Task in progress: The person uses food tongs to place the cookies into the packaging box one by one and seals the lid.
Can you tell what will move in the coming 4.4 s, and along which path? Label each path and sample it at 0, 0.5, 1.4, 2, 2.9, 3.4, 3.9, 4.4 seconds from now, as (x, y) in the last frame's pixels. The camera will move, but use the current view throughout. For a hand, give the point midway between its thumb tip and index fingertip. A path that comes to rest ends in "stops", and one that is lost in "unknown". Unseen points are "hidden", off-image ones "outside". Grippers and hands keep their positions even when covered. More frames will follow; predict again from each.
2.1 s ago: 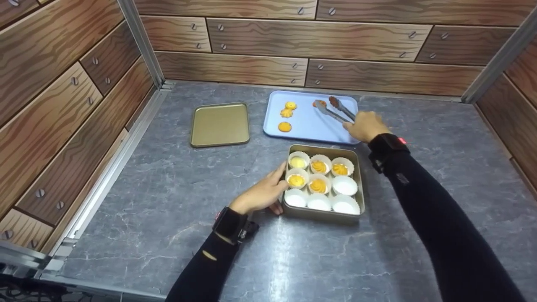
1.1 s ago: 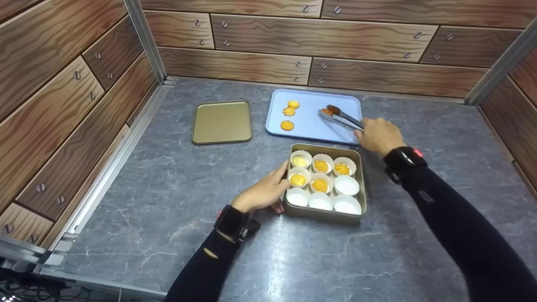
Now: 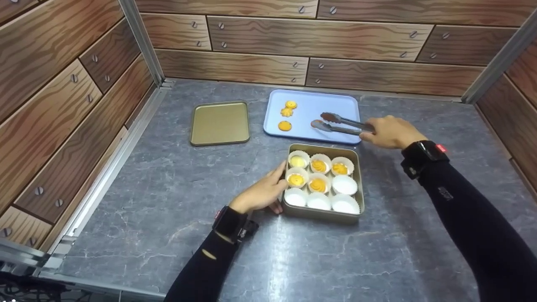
metal tongs with red handle: (352, 128) (352, 128) (351, 128) (351, 128) (352, 130) (364, 129) (395, 161) (399, 178)
reddish-brown cookie: (319, 123) (322, 121) (322, 120) (322, 121) (323, 121) (329, 118) (341, 148) (347, 178)
right hand: (365, 137) (366, 141) (365, 141) (365, 141) (366, 142) (379, 144) (408, 172) (420, 190)

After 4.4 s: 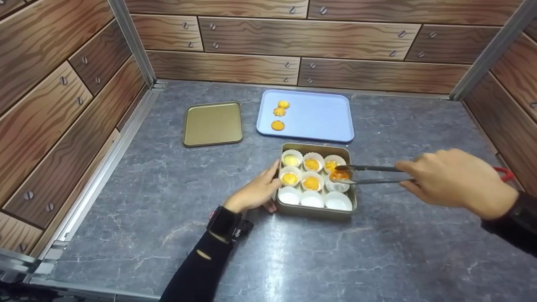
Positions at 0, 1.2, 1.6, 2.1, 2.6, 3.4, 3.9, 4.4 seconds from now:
metal tongs with red handle: (389, 174) (376, 150) (321, 128) (308, 131) (308, 131) (307, 131) (329, 126) (348, 174)
reddish-brown cookie: (340, 175) (334, 184) stops
round orange cookie: (278, 125) (278, 125) (278, 125) (278, 125) (280, 123) (279, 123) (292, 114) (294, 164)
right hand: (410, 185) (386, 162) (337, 140) (324, 141) (323, 140) (324, 140) (346, 138) (365, 185)

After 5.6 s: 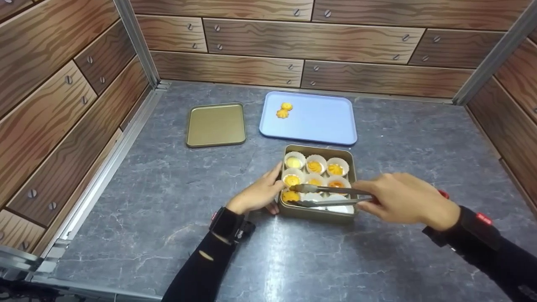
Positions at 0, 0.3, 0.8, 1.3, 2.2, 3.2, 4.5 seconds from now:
metal tongs with red handle: (346, 196) (345, 196) (349, 192) (330, 124) (300, 118) (301, 121) (329, 124)
flower-shaped orange cookie: (282, 113) (282, 113) (282, 113) (282, 113) (286, 112) (287, 115) (300, 119)
right hand: (358, 203) (357, 203) (359, 197) (345, 139) (315, 131) (320, 135) (345, 139)

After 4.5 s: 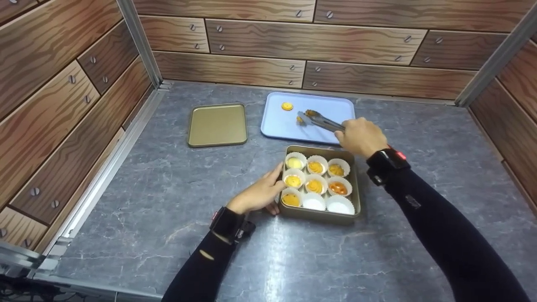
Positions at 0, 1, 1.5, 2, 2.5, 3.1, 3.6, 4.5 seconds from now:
metal tongs with red handle: (330, 125) (375, 191) (369, 202) (369, 200) (368, 199) (367, 199) (371, 195) (318, 117)
flower-shaped orange cookie: (301, 120) (318, 177) (314, 198) (313, 200) (312, 200) stops
right hand: (347, 140) (389, 200) (385, 209) (384, 205) (382, 203) (380, 203) (383, 198) (332, 132)

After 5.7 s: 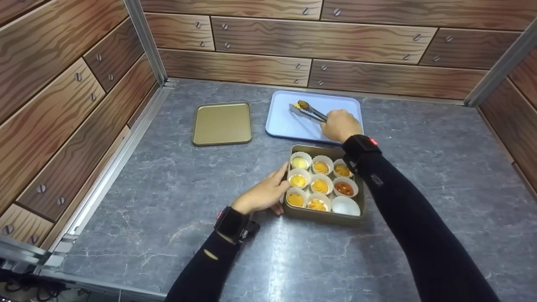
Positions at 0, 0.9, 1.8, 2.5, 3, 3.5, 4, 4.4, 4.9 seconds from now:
metal tongs with red handle: (317, 115) (401, 153) (435, 206) (421, 203) (445, 172) (445, 163) (440, 174) (442, 175) (445, 176)
round yellow cookie: (297, 106) (335, 135) (346, 203) (341, 208) stops
right hand: (334, 131) (405, 165) (424, 211) (417, 209) (425, 181) (440, 180) (438, 186) (440, 191) (437, 191)

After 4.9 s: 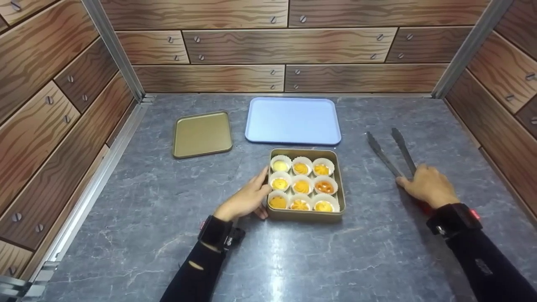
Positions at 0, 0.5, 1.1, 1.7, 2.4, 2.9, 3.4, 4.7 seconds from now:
metal tongs with red handle: (403, 165) (425, 172) stops
gold square tin lid: (202, 134) (202, 134) (202, 134) (202, 134) (202, 134) (203, 134) (210, 121) (307, 115)
left hand: (279, 178) (278, 178) (278, 177) (224, 141) (181, 150) (187, 156) (200, 148) (281, 142)
right hand: (412, 180) (388, 155) (359, 164) (358, 165) (357, 166) (355, 168) (355, 169) (343, 149)

